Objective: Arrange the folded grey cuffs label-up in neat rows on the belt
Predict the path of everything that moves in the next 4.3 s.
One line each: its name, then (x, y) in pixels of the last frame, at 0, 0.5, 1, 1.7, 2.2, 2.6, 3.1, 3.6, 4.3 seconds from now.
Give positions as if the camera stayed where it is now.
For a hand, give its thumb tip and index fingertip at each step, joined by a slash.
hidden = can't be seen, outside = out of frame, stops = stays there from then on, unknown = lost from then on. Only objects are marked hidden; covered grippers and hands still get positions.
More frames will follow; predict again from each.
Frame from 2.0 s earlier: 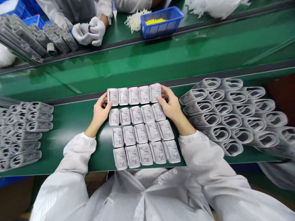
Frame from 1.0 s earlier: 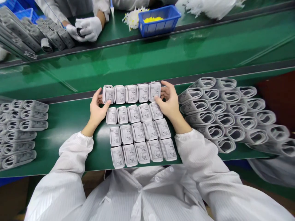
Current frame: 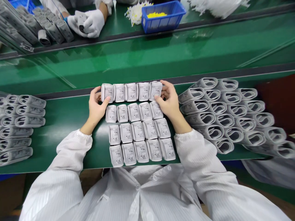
right hand: (153, 95)/(159, 81) (153, 94)/(158, 81) (154, 93)/(158, 82) (157, 91)/(156, 81) stops

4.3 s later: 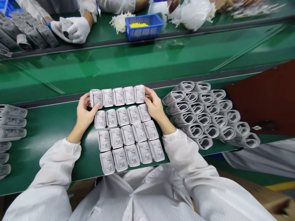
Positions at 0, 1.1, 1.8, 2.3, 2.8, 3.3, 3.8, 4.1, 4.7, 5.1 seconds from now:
left hand: (100, 104)/(91, 94) (92, 101)/(91, 94) (94, 103)/(92, 96) (96, 104)/(92, 96) (96, 106)/(96, 109) (94, 105)/(95, 108) (94, 106)/(94, 108) stops
right hand: (143, 97)/(142, 87) (143, 97)/(142, 88) (141, 99)/(142, 88) (141, 99)/(143, 89) (145, 100)/(147, 105) (146, 99)/(152, 108) stops

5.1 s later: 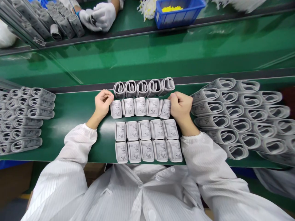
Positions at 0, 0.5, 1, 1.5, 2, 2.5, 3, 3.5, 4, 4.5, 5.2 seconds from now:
right hand: (170, 93)/(173, 104) (170, 93)/(172, 104) (170, 93)/(171, 104) (169, 93)/(173, 104) (170, 93)/(172, 104) (172, 91)/(173, 103) (173, 91)/(173, 103) (173, 91)/(174, 103) (172, 91)/(172, 103) (174, 91)/(172, 103) (177, 90)/(171, 102)

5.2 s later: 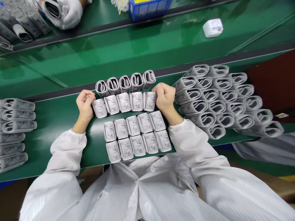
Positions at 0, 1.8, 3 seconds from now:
folded grey cuff: (121, 129) (121, 130) (120, 122)
row of three folded grey cuffs: (145, 123) (145, 124) (143, 115)
left hand: (94, 94)/(92, 97) (112, 121)/(102, 126) (106, 120)/(105, 122)
right hand: (157, 83)/(155, 95) (148, 104)/(161, 112) (159, 96)/(163, 107)

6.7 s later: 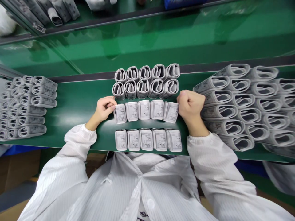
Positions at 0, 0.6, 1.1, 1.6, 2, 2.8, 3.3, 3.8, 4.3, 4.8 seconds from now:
folded grey cuff: (120, 114) (121, 114) (121, 109) (119, 112) (116, 106) (116, 106) (116, 106) (117, 104) (126, 110) (126, 112)
folded grey cuff: (132, 111) (132, 111) (134, 109) (137, 116) (138, 117) (87, 121) (42, 116) hidden hidden hidden
row of three folded grey cuffs: (157, 110) (157, 110) (160, 110) (164, 115) (166, 114) (161, 112) (165, 113) (154, 106) (152, 107) (150, 112)
left hand: (117, 106)/(116, 108) (118, 106)/(116, 108) (127, 121)/(126, 105) (124, 118)/(124, 107) (114, 113)/(105, 104) (92, 120)/(87, 114) (53, 113)/(32, 110) (119, 113)/(110, 97) (130, 117)/(128, 104) (125, 108)/(126, 103)

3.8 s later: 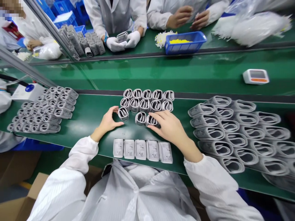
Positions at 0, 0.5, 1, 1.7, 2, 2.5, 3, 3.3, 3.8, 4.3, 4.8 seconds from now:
folded grey cuff: (123, 114) (130, 119) stops
row of three folded grey cuffs: (153, 120) (152, 121) (150, 124) stops
left hand: (124, 122)/(118, 108) (133, 128)/(132, 116) (129, 118)/(130, 115) (129, 117)/(129, 115) stops
right hand: (149, 124)/(148, 114) (149, 125)/(147, 116) (158, 117)/(158, 120) (163, 116)/(165, 121) (164, 115)/(167, 122) stops

